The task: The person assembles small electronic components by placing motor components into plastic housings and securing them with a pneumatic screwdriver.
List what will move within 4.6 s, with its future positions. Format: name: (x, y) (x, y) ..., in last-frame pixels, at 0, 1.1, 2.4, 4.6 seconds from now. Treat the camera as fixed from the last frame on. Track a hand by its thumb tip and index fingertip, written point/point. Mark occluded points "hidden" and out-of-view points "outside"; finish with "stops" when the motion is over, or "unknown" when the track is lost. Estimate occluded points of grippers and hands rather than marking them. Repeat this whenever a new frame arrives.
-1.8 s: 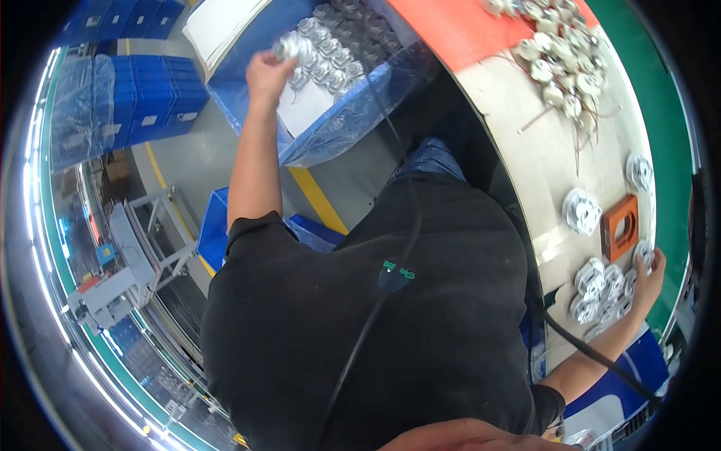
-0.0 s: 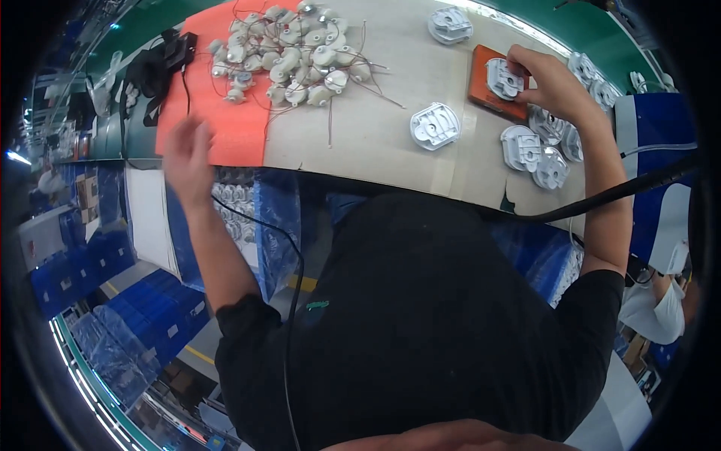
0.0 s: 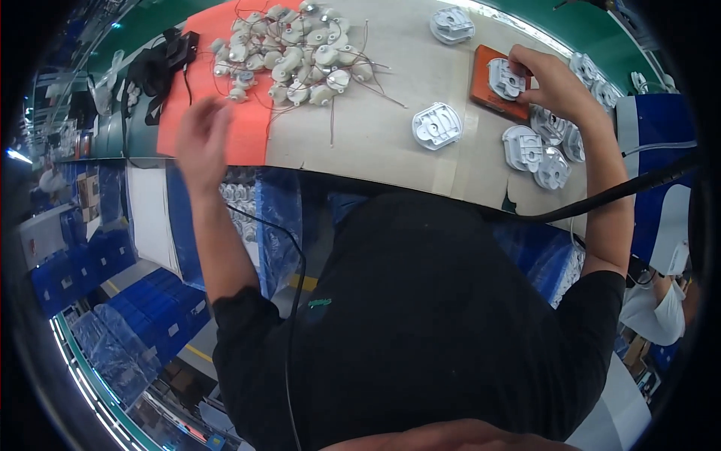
small wired motor: hidden hidden (525, 58) (508, 73)
left hand: (223, 110)/(214, 99) outside (490, 27)/(485, 38) (489, 82)/(490, 58)
right hand: (526, 94)/(521, 68) (554, 102)/(552, 78) (528, 66)/(525, 44) unknown

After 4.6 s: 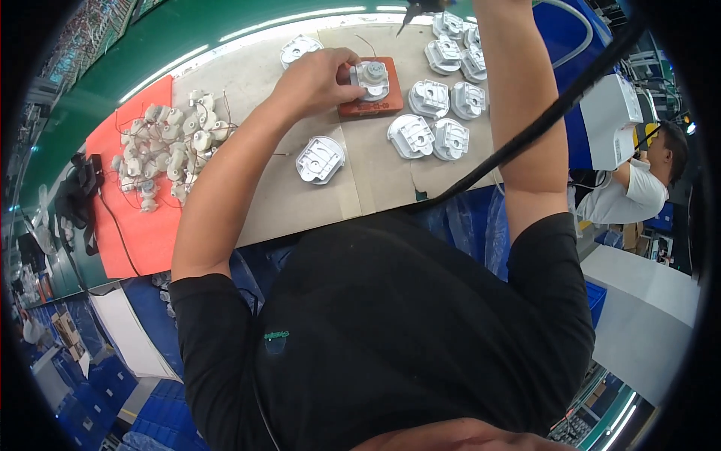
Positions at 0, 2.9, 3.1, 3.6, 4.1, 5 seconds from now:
white plastic housing: (370, 82) (373, 83) (368, 80) (170, 152) (131, 293) (236, 308)
small wired motor: (374, 72) (377, 75) (372, 68) (159, 156) (127, 295) (233, 309)
left hand: (358, 92)/(352, 66) (361, 95)/(356, 69) (358, 92)/(350, 64) (166, 181)/(144, 156) (140, 301)/(131, 304) (248, 308)/(250, 311)

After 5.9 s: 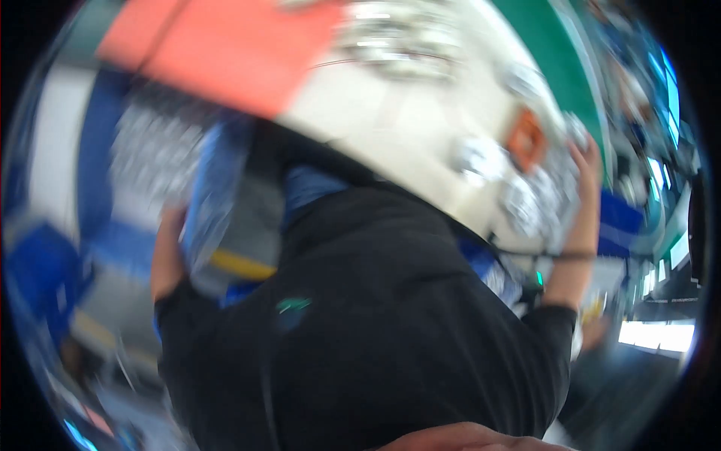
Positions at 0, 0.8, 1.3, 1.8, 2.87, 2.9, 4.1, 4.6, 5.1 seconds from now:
white plastic housing: (576, 132) (555, 155) (545, 151) (542, 146) stops
small wired motor: hidden hidden hidden hidden outside outside (569, 38) (541, 136) (541, 139)
left hand: (188, 209)/(186, 213) (114, 157)/(113, 165) (143, 63)/(139, 63) (473, 78)/(469, 57) outside outside (569, 40)/(567, 24) (541, 132)/(551, 137) (543, 137)/(551, 142)
right hand: (570, 142)/(580, 130) (542, 156)/(541, 118) (546, 150)/(541, 112) (559, 166)/(564, 139) (558, 186)/(567, 162) (557, 185)/(566, 162) (554, 176)/(563, 156) (530, 156)/(547, 127) (529, 153)/(545, 132)

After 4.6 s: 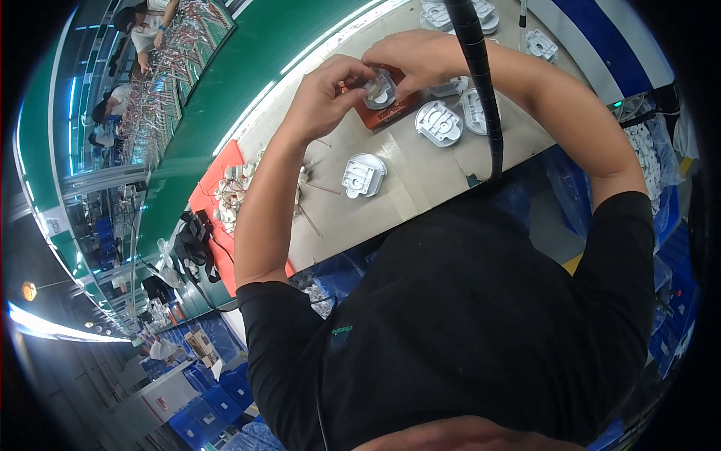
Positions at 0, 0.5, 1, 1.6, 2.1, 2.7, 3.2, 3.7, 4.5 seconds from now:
pneumatic screwdriver: hidden hidden hidden hidden hidden hidden (383, 2) (377, 17) (371, 27)
left hand: (364, 91)/(369, 75) (365, 91)/(371, 79) (365, 87)/(361, 72) (366, 93)/(373, 73) (372, 90)/(376, 70) (383, 86)/(386, 66) (388, 89)/(390, 68) (389, 91)/(393, 68) (382, 100)/(377, 65)
right hand: (402, 94)/(371, 67) (400, 93)/(375, 72) (399, 89)/(372, 68) (401, 90)/(377, 72) (377, 40)/(350, 21) unknown

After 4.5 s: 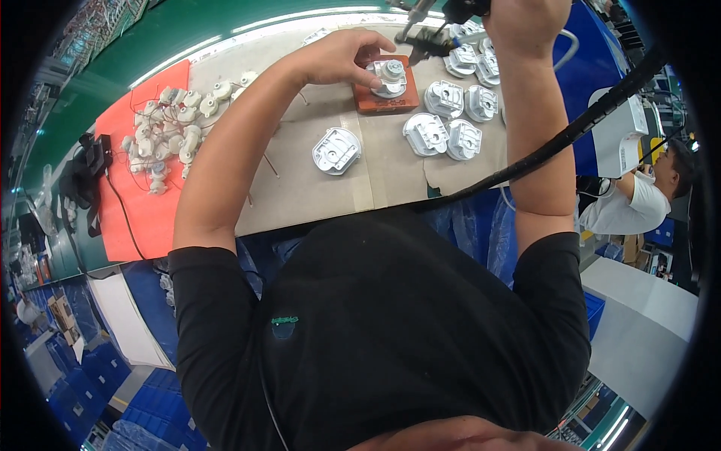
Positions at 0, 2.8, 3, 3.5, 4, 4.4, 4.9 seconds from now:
white plastic housing: (388, 79) (372, 84) (372, 84) (372, 84) (372, 84) (372, 84) (392, 80)
small wired motor: hidden hidden hidden (261, 103) (315, 70) hidden hidden
pneumatic screwdriver: (439, 27) hidden hidden outside stops
left hand: (379, 87)/(388, 56) (288, 88)/(285, 67) (282, 94)/(278, 68) (272, 101)/(263, 66) (310, 81)/(309, 74) (299, 72)/(294, 61) (382, 97)/(384, 54)

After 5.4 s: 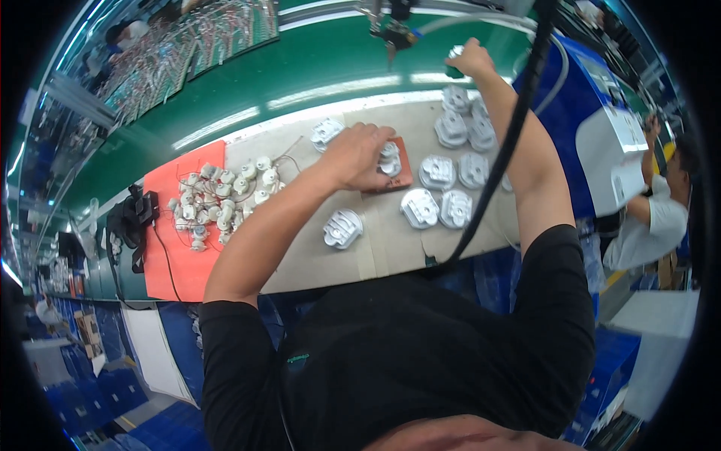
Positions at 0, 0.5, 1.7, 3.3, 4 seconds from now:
white plastic housing: (389, 159) (192, 242) hidden (282, 351) hidden
white plastic housing: (457, 54) (453, 59) (421, 139) (429, 134) (395, 158)
small wired motor: (389, 151) (182, 245) hidden (281, 352) hidden
left hand: (386, 174)/(391, 133) (211, 257)/(167, 223) (266, 361)/(268, 372) (272, 363)/(270, 363) (171, 342)/(180, 352)
right hand: (445, 65)/(470, 51) (448, 64)/(465, 51) (445, 142)/(413, 106) (450, 141)/(420, 106) (429, 172)/(392, 125)

